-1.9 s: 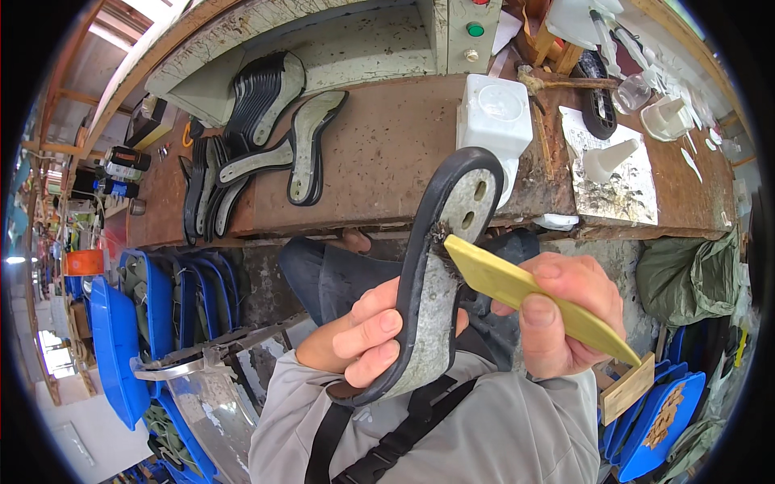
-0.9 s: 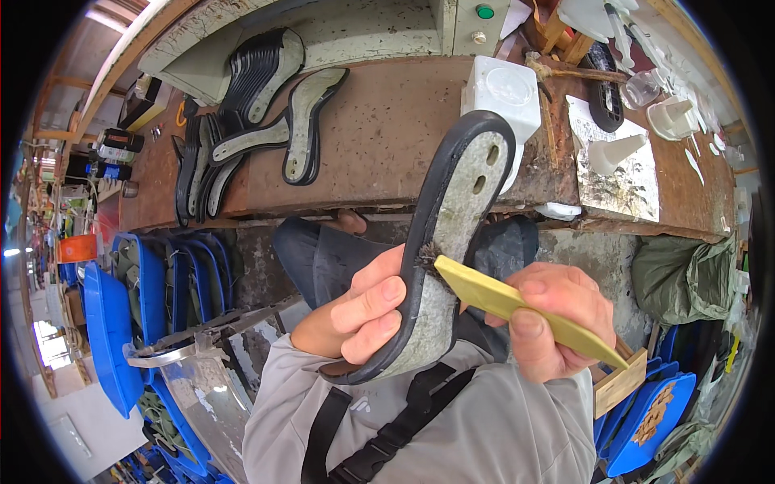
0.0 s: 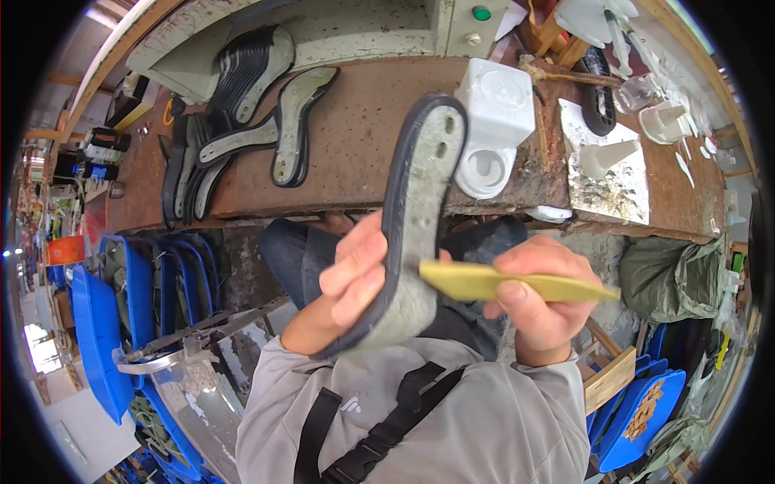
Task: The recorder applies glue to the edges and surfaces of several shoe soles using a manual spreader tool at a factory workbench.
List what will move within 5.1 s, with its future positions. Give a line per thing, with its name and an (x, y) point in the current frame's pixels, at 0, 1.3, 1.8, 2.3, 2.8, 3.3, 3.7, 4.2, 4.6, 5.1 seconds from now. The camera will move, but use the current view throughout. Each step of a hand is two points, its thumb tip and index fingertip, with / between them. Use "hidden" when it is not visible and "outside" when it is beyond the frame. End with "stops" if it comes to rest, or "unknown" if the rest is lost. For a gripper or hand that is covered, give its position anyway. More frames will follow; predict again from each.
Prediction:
grey shoe sole with black rim: (415, 232) (402, 195) (406, 229) (418, 253) (378, 205) (383, 196) (390, 192) (410, 208) (410, 223) (418, 238)
yellow glue brush: (511, 284) (501, 235) (486, 323) (531, 273) (526, 180) (506, 186) (516, 179) (493, 234) (498, 291) (496, 327)
left hand: (439, 255)/(374, 256) (389, 248)/(380, 194) (422, 261)/(344, 272) (451, 303)/(354, 308) (413, 214)/(370, 190) (408, 205)/(371, 169) (419, 208)/(366, 183) (370, 236)/(392, 209) (433, 268)/(377, 235) (458, 261)/(371, 259)
right hand: (505, 286)/(504, 251) (504, 229)/(502, 205) (471, 331)/(487, 302) (525, 268)/(535, 232) (521, 182)/(522, 169) (498, 185)/(499, 177) (509, 175)/(506, 171) (489, 229)/(493, 197) (486, 291)/(497, 260) (490, 326)/(505, 300)

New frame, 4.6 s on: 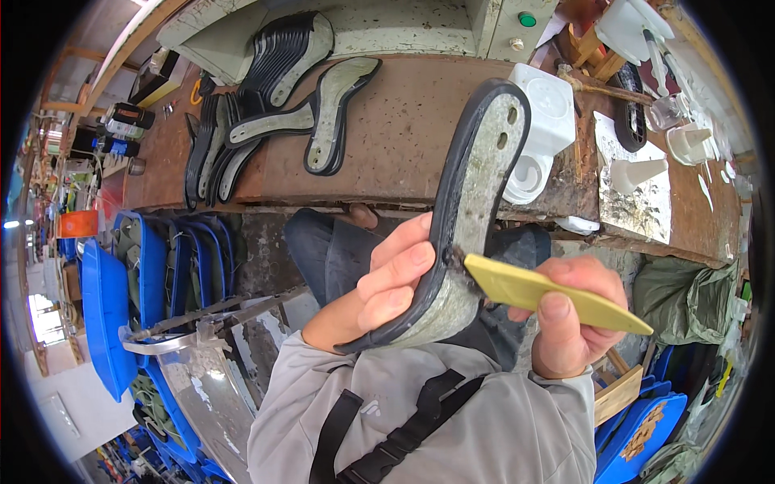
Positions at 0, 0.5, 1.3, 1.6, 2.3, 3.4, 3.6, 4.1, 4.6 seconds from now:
grey shoe sole with black rim: (465, 220) (472, 236) (477, 252) (477, 259) (463, 272) (474, 293) (469, 296) (464, 303) (469, 293)
yellow glue brush: (550, 295) (543, 331) (514, 377) (512, 376) (495, 381) (511, 370) (508, 382) (555, 303) (529, 365)
left hand: (479, 268)/(435, 229) (504, 263)/(429, 253) (513, 251)/(442, 263) (509, 244)/(451, 235) (484, 229)/(460, 198) (487, 316)/(499, 252) (483, 334)/(504, 262) (484, 312)/(497, 241) (483, 343)/(507, 289)
right hand: (538, 295)/(552, 264) (538, 330)/(555, 305) (496, 379)/(528, 366) (508, 382)/(536, 360) (484, 379)/(498, 368) (490, 367)/(506, 359) (495, 377)/(508, 370) (536, 315)/(550, 276) (518, 377)/(527, 365)

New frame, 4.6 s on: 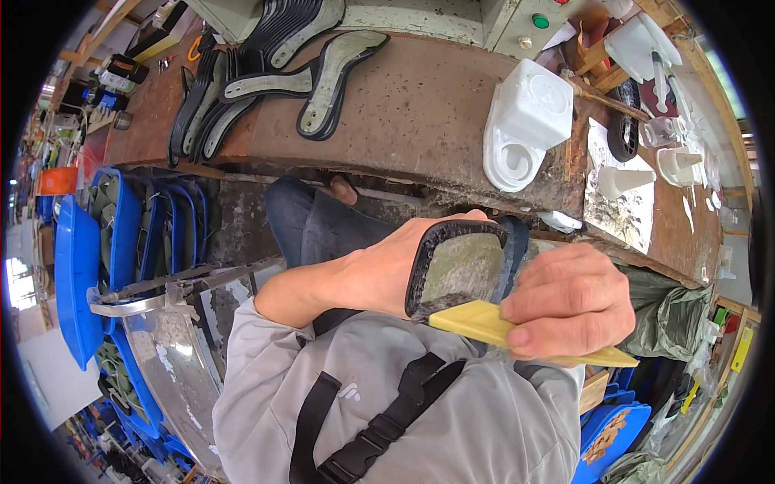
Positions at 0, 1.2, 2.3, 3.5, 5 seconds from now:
grey shoe sole with black rim: (460, 264) (441, 252) (426, 238) (446, 230) (413, 169)
yellow glue brush: (527, 334) (544, 340) (522, 325) (538, 298) (594, 328)
left hand: (470, 317)/(499, 263) (476, 251)/(488, 198) (461, 248)/(476, 188) (472, 203)/(449, 154) (440, 271)/(465, 186)
right hand: (513, 347)/(527, 332) (513, 352)/(530, 340) (509, 365)/(499, 377) (525, 304)/(547, 263) (599, 317)/(596, 302)

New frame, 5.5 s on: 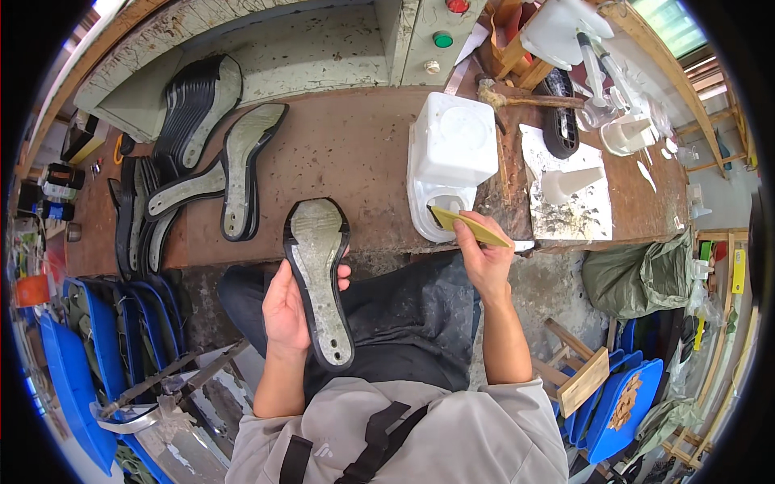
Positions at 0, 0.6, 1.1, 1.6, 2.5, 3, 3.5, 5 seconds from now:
grey shoe sole with black rim: (320, 276) (355, 255) (385, 297) (387, 321) (392, 346) (383, 339) (389, 314) (387, 301)
yellow glue brush: (472, 226) (493, 236) (466, 305) (470, 389) (462, 416) (471, 414) (504, 337) (465, 302)
left hand: (278, 258)/(326, 241) (327, 286)/(369, 267) (337, 365)/(394, 340) (331, 379)/(399, 359) (333, 366)/(412, 325) (319, 370)/(399, 308) (331, 390)/(400, 350) (338, 352)/(398, 317)
right hand: (460, 224)/(462, 214) (489, 228)/(482, 220) (455, 308)/(463, 271) (451, 399)/(468, 374) (444, 416)/(460, 405) (450, 418)/(460, 397) (468, 338)/(490, 314) (454, 303)/(455, 266)

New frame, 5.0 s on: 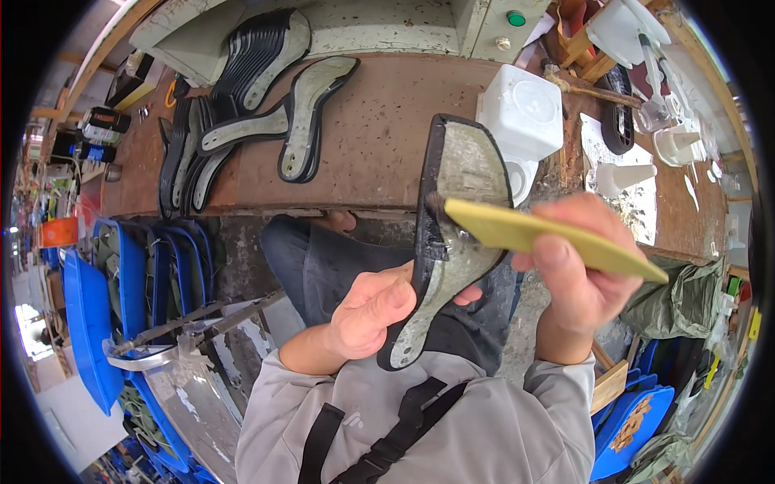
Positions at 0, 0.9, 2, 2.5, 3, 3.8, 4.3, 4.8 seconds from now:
grey shoe sole with black rim: (458, 242) (454, 266) (443, 275) (454, 275) (422, 248) (434, 250) (431, 243) (417, 246)
yellow glue brush: (547, 238) (522, 361) (497, 421) (523, 416) (527, 413) (565, 340) (540, 332) (570, 343)
left hand: (402, 287)/(463, 264) (379, 259)/(476, 232) (383, 226)/(475, 212) (422, 208)/(498, 222) (330, 191)/(448, 154) (348, 193)/(472, 167) (345, 194)/(458, 170) (318, 199)/(440, 160)
right hand: (537, 238)/(540, 202) (502, 365)/(524, 341) (473, 411)/(481, 403) (493, 431)/(498, 406) (511, 435)/(511, 426) (574, 344)/(565, 301) (546, 329)/(539, 292) (600, 335)/(573, 310)

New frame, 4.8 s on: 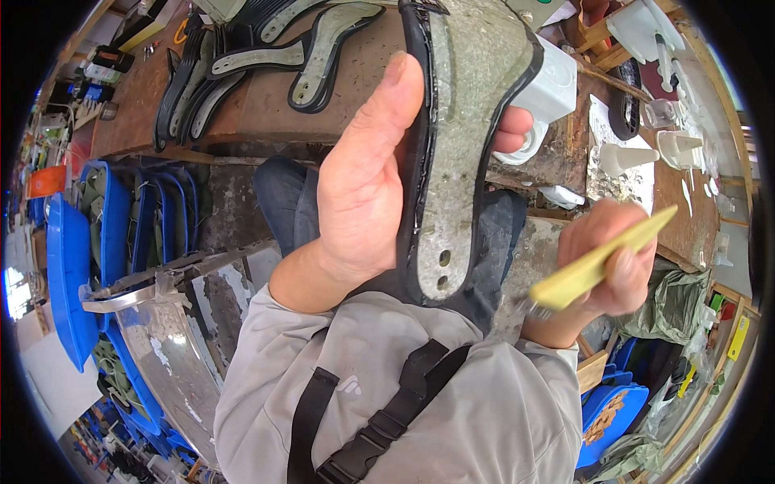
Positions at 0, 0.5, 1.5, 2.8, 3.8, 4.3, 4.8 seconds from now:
grey shoe sole with black rim: (458, 131) (459, 134) (447, 137) (427, 107) (447, 115) (439, 115) (464, 121)
yellow glue brush: (598, 260) (594, 236) (548, 301) (590, 228) (604, 269) (563, 304) (578, 260)
left hand: (366, 68)/(486, 58) (367, 65)/(497, 55) (363, 70)/(476, 56) (333, 60)/(424, 26) (337, 45)/(475, 22) (335, 52)/(461, 23) (351, 74)/(473, 49)
right hand: (627, 252)/(600, 225) (618, 223)/(592, 207) (528, 305)/(541, 279) (602, 222)/(589, 202) (615, 284)/(600, 241) (545, 311)/(559, 285) (556, 275)/(573, 234)

